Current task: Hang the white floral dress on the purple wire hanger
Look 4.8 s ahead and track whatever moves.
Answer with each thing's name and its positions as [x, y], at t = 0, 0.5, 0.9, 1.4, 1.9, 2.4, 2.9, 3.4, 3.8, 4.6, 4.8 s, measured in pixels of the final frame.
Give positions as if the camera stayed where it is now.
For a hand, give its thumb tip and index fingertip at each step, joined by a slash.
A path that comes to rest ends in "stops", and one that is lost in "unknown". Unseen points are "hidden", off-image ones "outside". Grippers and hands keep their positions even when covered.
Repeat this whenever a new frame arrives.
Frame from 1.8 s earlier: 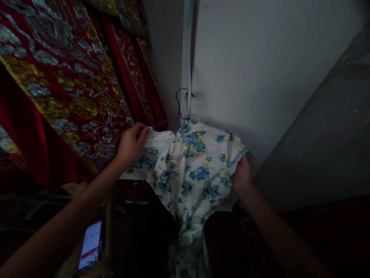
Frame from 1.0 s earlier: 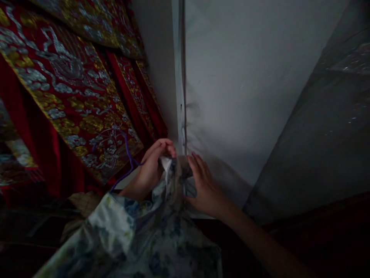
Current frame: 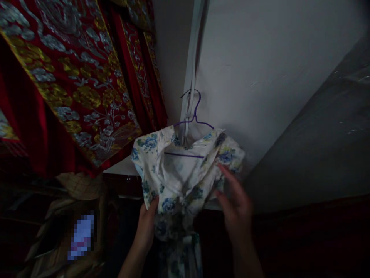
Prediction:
white floral dress: [179, 189] [174, 181] [172, 187] [180, 181] [181, 186] [179, 182] [181, 183] [178, 180] [178, 181] [190, 192] [188, 188]
left hand: [159, 193]/[159, 190] [161, 208]/[161, 199] [148, 205]/[142, 199] [185, 210]/[185, 202] [184, 217]/[187, 224] [180, 217]/[182, 223] [183, 218]/[185, 225] [182, 219]/[182, 227] [184, 223]/[186, 232] unknown
right hand: [215, 189]/[215, 171] [187, 202]/[188, 199] [195, 204]/[194, 208] [189, 211]/[187, 213] [189, 207]/[188, 209] [186, 199]/[185, 201] [187, 195]/[187, 197] [187, 185]/[187, 187] [191, 180]/[191, 181] [208, 131]/[208, 133] [208, 137]/[207, 140]

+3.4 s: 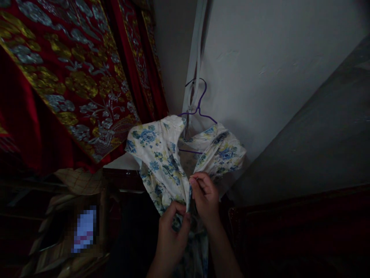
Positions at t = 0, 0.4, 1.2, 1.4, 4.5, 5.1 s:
white floral dress: [182, 174] [182, 175] [196, 186] [195, 182] [198, 196] [183, 193]
right hand: [192, 179]/[191, 181] [196, 173]/[195, 174] [216, 122]/[215, 124] [216, 128]/[215, 131] [219, 163]/[217, 159] [203, 152]/[197, 147]

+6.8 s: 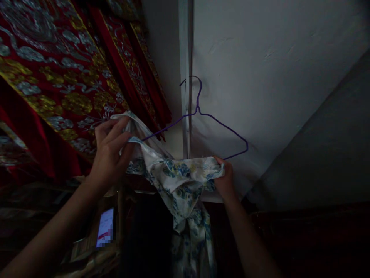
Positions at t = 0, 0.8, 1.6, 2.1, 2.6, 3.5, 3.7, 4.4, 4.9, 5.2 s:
white floral dress: [182, 193] [180, 194] [203, 191] [196, 178] [202, 175] [213, 197] [183, 243] [167, 239] [173, 239] [178, 227]
purple wire hanger: [195, 133] [195, 135] [190, 126] [189, 121] [194, 114] [188, 108] [162, 165] [155, 182] [149, 170] [162, 150]
left hand: [135, 142]/[140, 143] [157, 131]/[157, 135] [150, 128]/[154, 127] [154, 129]/[156, 127] [148, 133]/[153, 127] [132, 159]/[151, 149] [164, 186]/[174, 164] [139, 170]/[145, 173] [132, 167]/[141, 170] [126, 161]/[125, 140]
right hand: [206, 168]/[205, 169] [205, 175]/[207, 169] unknown

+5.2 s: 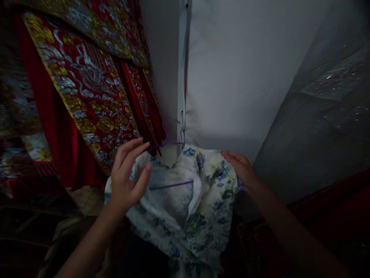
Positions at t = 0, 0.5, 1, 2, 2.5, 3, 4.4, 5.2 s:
white floral dress: [185, 212] [188, 188] [187, 198] [174, 188] [181, 187] [182, 189] [184, 184] [189, 189]
purple wire hanger: [169, 161] [168, 135] [183, 143] stops
left hand: [149, 167]/[153, 151] [172, 184]/[161, 175] [172, 178]/[166, 174] [167, 208]/[164, 201] [180, 213]/[181, 208] [175, 207]/[177, 209] [180, 212]/[186, 212] [186, 213]/[189, 218]
right hand: [220, 153]/[219, 160] [218, 124]/[213, 132] [233, 153]/[224, 156] [176, 212]/[178, 216] [181, 215]/[181, 217] [189, 182]/[188, 195] [181, 207]/[180, 231] [184, 154]/[180, 158]

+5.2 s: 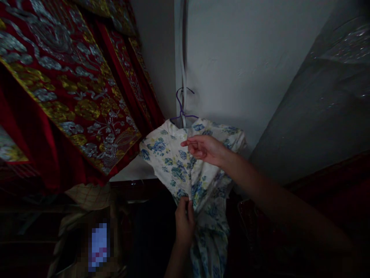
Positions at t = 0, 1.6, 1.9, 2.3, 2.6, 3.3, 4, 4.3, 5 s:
white floral dress: [194, 176] [200, 177] [187, 181] [203, 190] [205, 211] [186, 195] [193, 182] [191, 174] [195, 170]
left hand: [192, 201]/[194, 205] [159, 122]/[159, 125] [126, 147]/[132, 154] [164, 172]/[166, 175] [202, 184]/[205, 173] [146, 187]/[149, 187] [155, 134]/[156, 133] unknown
right hand: [187, 140]/[182, 144] [193, 153]/[193, 164] [194, 175]/[195, 192] [204, 189]/[196, 195] [206, 172]/[186, 186] [194, 146]/[190, 144] [217, 142]/[213, 128] [228, 132]/[227, 139] [241, 127]/[219, 131]

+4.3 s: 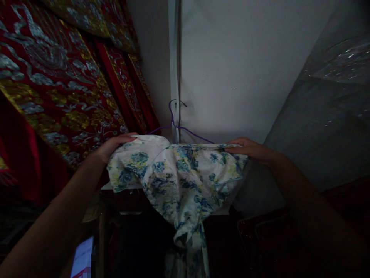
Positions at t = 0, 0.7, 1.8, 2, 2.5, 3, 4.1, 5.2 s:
white floral dress: [182, 189] [185, 186] [179, 196] [182, 184] [170, 190] [170, 191] [171, 193] [195, 200]
purple wire hanger: [175, 133] [178, 135] [193, 147] [185, 132] [180, 145] stops
right hand: [221, 147]/[221, 154] [235, 142]/[214, 144] [212, 168]/[219, 140] [210, 154]/[214, 126] [185, 221]/[185, 220] [183, 224]/[183, 237] [186, 220]/[186, 232] [183, 158]/[180, 165]

